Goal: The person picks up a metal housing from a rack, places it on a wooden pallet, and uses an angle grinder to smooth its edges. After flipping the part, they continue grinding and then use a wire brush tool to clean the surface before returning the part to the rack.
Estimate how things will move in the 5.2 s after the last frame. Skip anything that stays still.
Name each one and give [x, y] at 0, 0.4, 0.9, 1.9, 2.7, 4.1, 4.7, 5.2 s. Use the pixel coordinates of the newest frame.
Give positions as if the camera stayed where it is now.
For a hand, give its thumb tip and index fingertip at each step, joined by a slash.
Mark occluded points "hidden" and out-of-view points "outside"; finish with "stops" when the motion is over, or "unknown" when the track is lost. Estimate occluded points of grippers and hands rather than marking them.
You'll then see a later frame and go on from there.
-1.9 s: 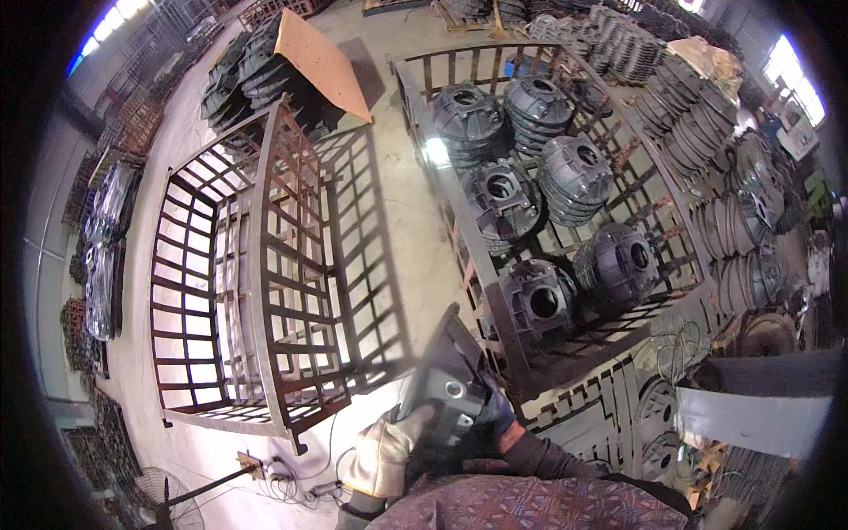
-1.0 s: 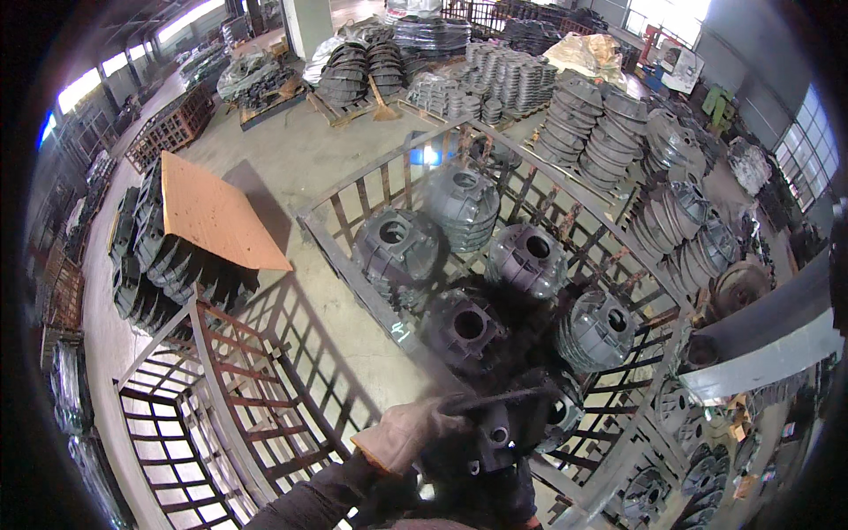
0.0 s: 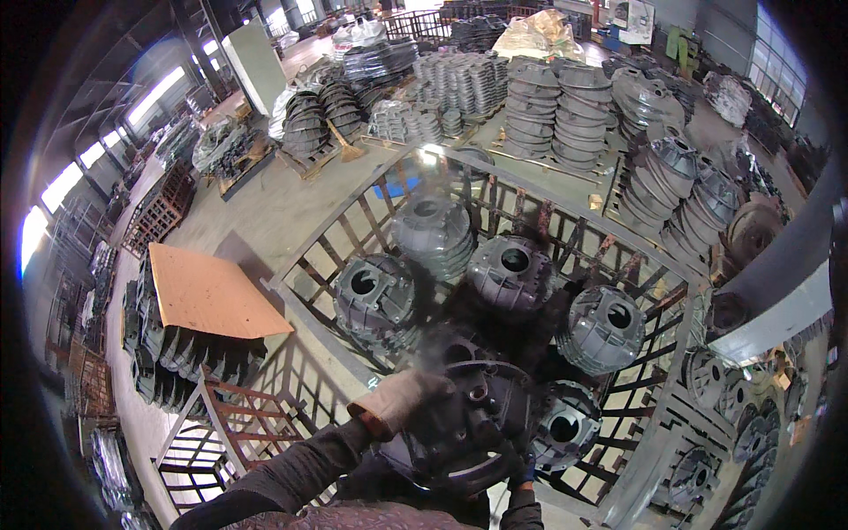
dark metal bell housing: [461, 421] [454, 415] [448, 397] [460, 364] [464, 368] [470, 356] stops
left hand: [434, 396]/[448, 392] [416, 372]/[431, 364] [415, 339]/[417, 351] [425, 330]/[424, 335] [426, 337]/[427, 337] [297, 301]/[319, 295] [235, 337]/[270, 352] outside
right hand: [511, 452]/[516, 439] [509, 452]/[510, 446] [516, 435]/[515, 430] [514, 378]/[517, 377] [521, 388]/[523, 386] [447, 380]/[447, 377] [428, 497]/[429, 494] outside

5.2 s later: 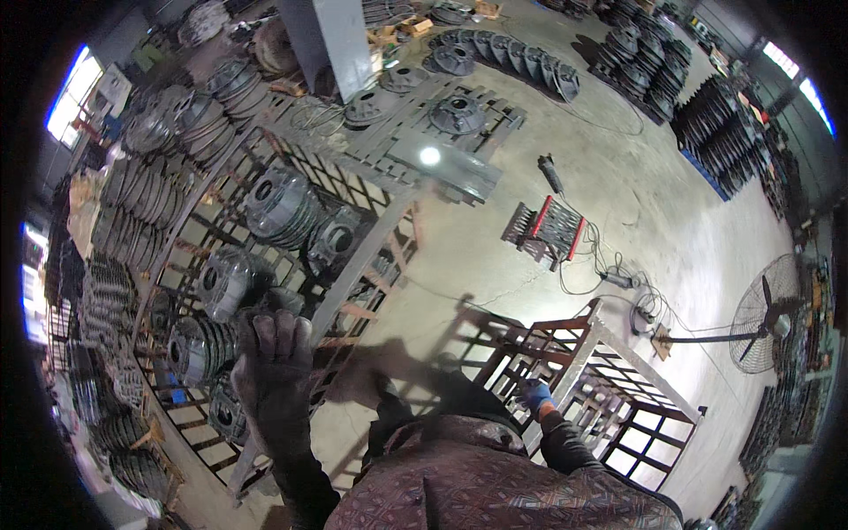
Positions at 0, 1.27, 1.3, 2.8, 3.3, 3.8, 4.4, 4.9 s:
gray metal bell housing: [457, 113] [457, 113] [457, 113] [458, 125] [470, 124] [460, 167] [455, 176] [447, 174]
left hand: [256, 348]/[262, 310] [399, 242]/[406, 247] [406, 251]/[413, 256] [576, 189]/[581, 193] [580, 193]/[584, 196] [528, 216]/[527, 224] [450, 151]/[442, 158] [476, 141]/[469, 136]
right hand: [516, 386]/[510, 387] [584, 270]/[580, 272] [591, 254]/[585, 257] [475, 130]/[466, 130] [470, 123]/[456, 119] [472, 166]/[468, 165] [471, 179]/[469, 176] [479, 153]/[473, 147]

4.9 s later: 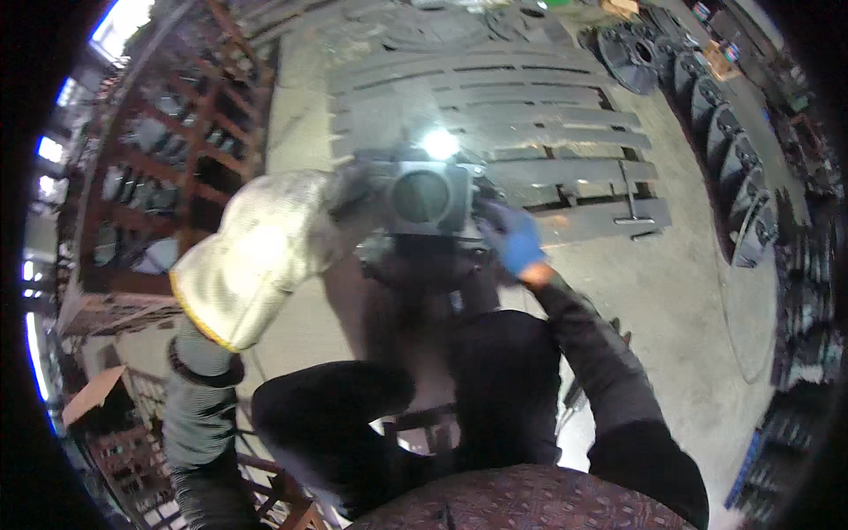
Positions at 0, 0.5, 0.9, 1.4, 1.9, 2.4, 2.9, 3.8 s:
gray metal bell housing: [424, 212] [419, 242] [416, 247] [419, 220] stops
corded angle grinder: hidden [608, 354] [621, 370] [648, 405] [691, 430] [647, 447] [632, 509] [712, 439]
left hand: [352, 227]/[352, 189] [429, 417]/[455, 391] [471, 460]/[462, 397] [580, 373]/[579, 369] [660, 394]/[667, 383] [678, 419]/[667, 427] [686, 445]/[680, 442] [198, 368]/[233, 289]
right hand: [482, 231]/[487, 208] [563, 311]/[560, 299] [577, 334]/[568, 304] [648, 382]/[629, 339] [652, 390]/[653, 354] [640, 396]/[638, 378] [642, 436]/[657, 401] [710, 423]/[719, 395]

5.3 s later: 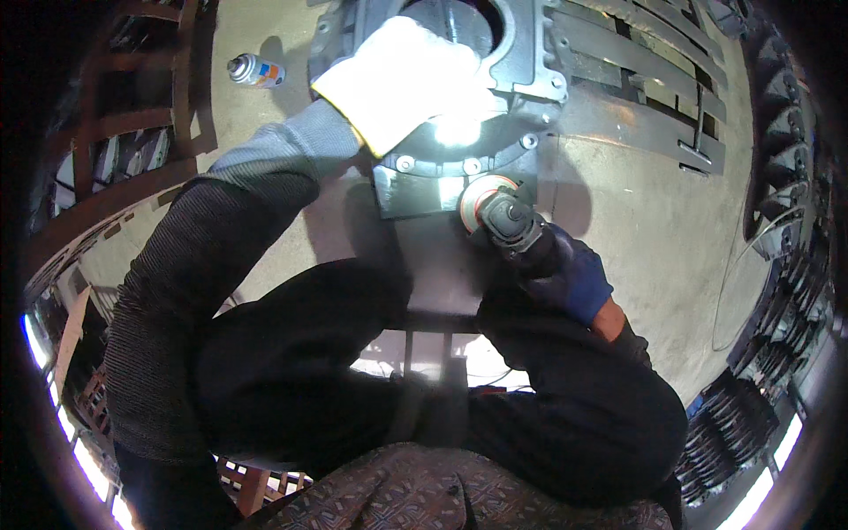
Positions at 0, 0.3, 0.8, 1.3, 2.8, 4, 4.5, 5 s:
corded angle grinder: [517, 232] [513, 230] [502, 220] [503, 223] [519, 210] [527, 224] [518, 207] [524, 222]
left hand: [473, 107]/[467, 81] [486, 101]/[444, 67] [479, 100]/[459, 67] [484, 103]/[454, 68] [487, 105]/[435, 69] [486, 105]/[443, 65] [477, 93]/[443, 58] [489, 93]/[449, 56]
right hand: [524, 281]/[537, 225] [515, 275]/[531, 225] [502, 261]/[519, 208] [500, 259]/[521, 212] [510, 250]/[535, 211] [514, 261]/[540, 218] [502, 241]/[533, 206] [513, 260]/[539, 219]

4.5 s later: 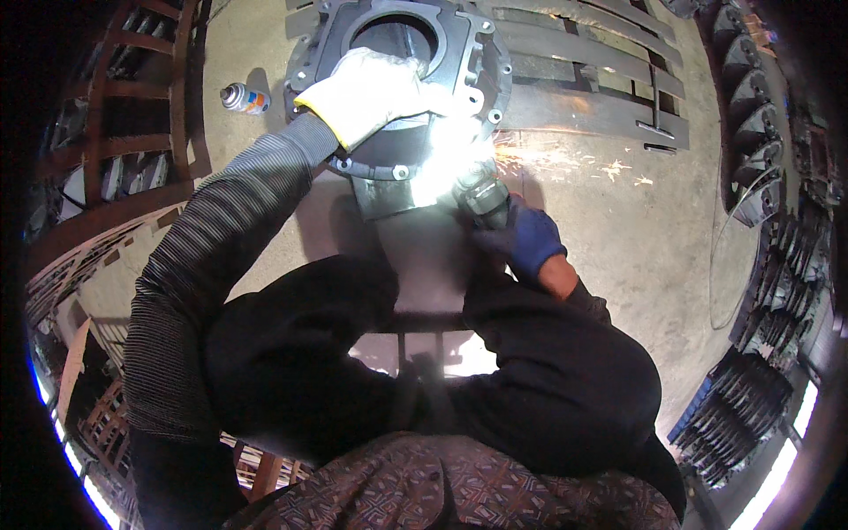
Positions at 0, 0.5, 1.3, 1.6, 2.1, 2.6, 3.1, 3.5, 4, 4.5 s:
right hand: [473, 230]/[501, 198] [486, 247]/[507, 208] [482, 242]/[508, 210] [480, 239]/[505, 205] [470, 224]/[506, 197] [486, 241]/[512, 208] [475, 226]/[506, 199] [487, 245]/[513, 207] [483, 235]/[507, 199] [487, 246]/[509, 207]

